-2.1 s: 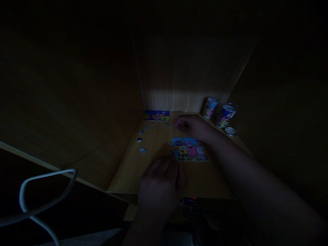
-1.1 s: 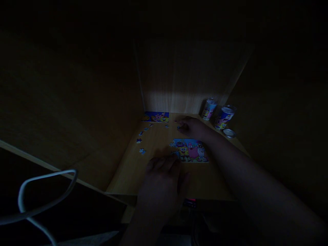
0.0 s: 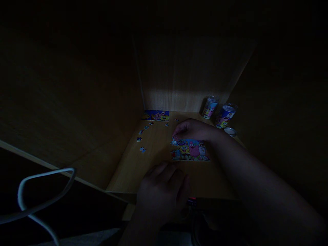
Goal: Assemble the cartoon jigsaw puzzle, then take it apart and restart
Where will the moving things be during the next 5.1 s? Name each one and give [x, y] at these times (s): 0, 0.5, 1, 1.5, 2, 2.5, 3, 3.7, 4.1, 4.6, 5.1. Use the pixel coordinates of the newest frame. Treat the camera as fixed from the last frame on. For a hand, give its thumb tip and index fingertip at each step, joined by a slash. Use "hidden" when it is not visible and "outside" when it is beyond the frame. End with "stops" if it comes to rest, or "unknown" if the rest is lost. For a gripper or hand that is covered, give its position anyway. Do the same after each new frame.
left hand: [185, 175]/[183, 180] [184, 172]/[183, 174] [184, 172]/[183, 174] [183, 171]/[183, 173] [183, 171]/[182, 175] [183, 171]/[183, 174] [183, 171]/[182, 172] stops
right hand: [175, 140]/[173, 139] [174, 148]/[173, 145] [172, 144]/[172, 144] [173, 143]/[171, 143] [173, 144]/[173, 145] [176, 152]/[173, 150] [173, 145]/[171, 144] [174, 149]/[173, 146] [175, 149]/[173, 147] [175, 149]/[173, 146] [184, 124]/[179, 122]

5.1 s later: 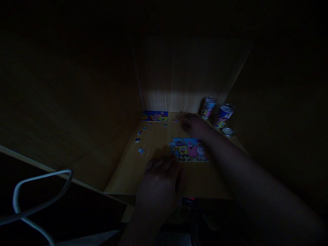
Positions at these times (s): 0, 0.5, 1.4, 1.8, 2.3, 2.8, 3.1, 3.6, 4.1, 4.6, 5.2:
small red and blue jigsaw piece: [175, 120] [178, 125] [183, 129] [183, 130] [183, 129] [175, 139] [171, 149] stops
left hand: [181, 171]/[181, 172] [188, 174]/[179, 151] [189, 176]/[180, 152] [177, 166]/[175, 157] [177, 174]/[174, 193] [179, 173]/[175, 191] [180, 172]/[176, 189] [180, 172]/[176, 189] [177, 169]/[175, 183] [173, 165]/[174, 159] [174, 166]/[174, 157]
right hand: [182, 125]/[177, 123] [181, 127]/[176, 127] [183, 129]/[181, 130] [186, 124]/[185, 126] [182, 131]/[184, 130] [175, 137]/[173, 136] [171, 148]/[170, 147] [168, 152]/[168, 151] [167, 150]/[168, 149] [173, 149]/[174, 147] [175, 154]/[175, 150]

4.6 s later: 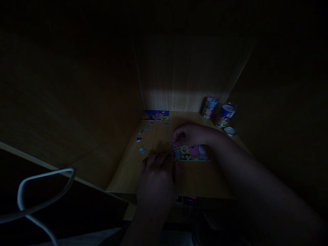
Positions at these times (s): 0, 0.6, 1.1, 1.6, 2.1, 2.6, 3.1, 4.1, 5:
small pale blue jigsaw piece: [142, 150] [142, 150] [142, 150] [142, 150] [145, 150] [162, 154] [165, 146] [175, 132] [173, 138]
left hand: [174, 164]/[175, 158] [175, 165]/[175, 156] [158, 165]/[164, 155] [138, 155]/[140, 156] [144, 153]/[146, 152] [159, 154]/[161, 156] [160, 151]/[162, 150] [173, 162]/[177, 159] [173, 162]/[177, 160]
right hand: [174, 148]/[175, 146] [176, 153]/[176, 150] [177, 152]/[176, 149] [176, 153]/[176, 150] [175, 152]/[176, 149] [170, 138]/[172, 140] [166, 147]/[167, 144] [172, 132]/[172, 131] [174, 138]/[174, 137]

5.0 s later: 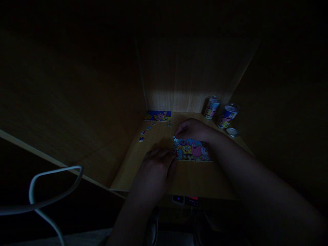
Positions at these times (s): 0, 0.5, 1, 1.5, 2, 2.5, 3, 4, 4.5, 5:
small blue, white and red jigsaw piece: [141, 139] [141, 139] [141, 139] [141, 139] [141, 139] [141, 139] [146, 141] [156, 144] [161, 147] [165, 145]
left hand: [175, 162]/[179, 160] [175, 162]/[179, 160] [175, 162]/[179, 160] [175, 162]/[179, 160] [175, 162]/[179, 160] [175, 162]/[179, 161] [160, 150]/[150, 139] [157, 146]/[156, 143] [159, 148]/[160, 149] [162, 147]/[167, 145]
right hand: [177, 138]/[176, 137] [177, 138]/[178, 137] [177, 139]/[177, 137] [177, 136]/[179, 135] [175, 140]/[176, 139] [176, 140]/[176, 139] [176, 138]/[176, 138] [175, 135]/[176, 137] [174, 137]/[174, 138] [168, 148]/[168, 148]

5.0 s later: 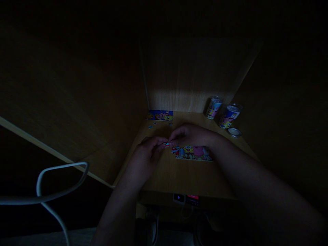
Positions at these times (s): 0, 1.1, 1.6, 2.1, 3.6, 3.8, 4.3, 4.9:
small blue, white and red jigsaw piece: [167, 144] [169, 146] [174, 137] [174, 141] stops
small dark blue and white jigsaw piece: [145, 131] [145, 131] [145, 131] [145, 131] [145, 131] [145, 131] [153, 137] [164, 146]
left hand: [164, 145]/[169, 143] [165, 145]/[167, 143] [174, 155]/[177, 155] [175, 158]/[179, 156] [165, 149]/[168, 149] [144, 142]/[148, 138] [153, 146]/[153, 146] [165, 150]/[166, 147]
right hand: [170, 147]/[169, 147] [169, 152]/[169, 151] [172, 136]/[173, 136] [172, 138]/[172, 140] [177, 131]/[176, 133] [179, 129]/[178, 131] [179, 130]/[177, 131] [177, 131]/[176, 133]

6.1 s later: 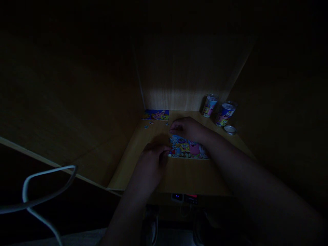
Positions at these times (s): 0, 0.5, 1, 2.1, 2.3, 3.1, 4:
small dark and white jigsaw piece: [151, 122] [151, 122] [151, 122] [151, 122] [151, 122] hidden [158, 130]
left hand: [166, 152]/[173, 152] [164, 155]/[173, 155] [164, 155]/[174, 156] [152, 153]/[162, 146] [154, 154]/[163, 146] [155, 155]/[166, 149] [161, 153]/[169, 153]
right hand: [171, 132]/[171, 133] [171, 132]/[171, 133] [172, 131]/[172, 132] [174, 130]/[166, 128] [174, 127]/[168, 128] [159, 131]/[156, 133] [159, 132]/[158, 132]

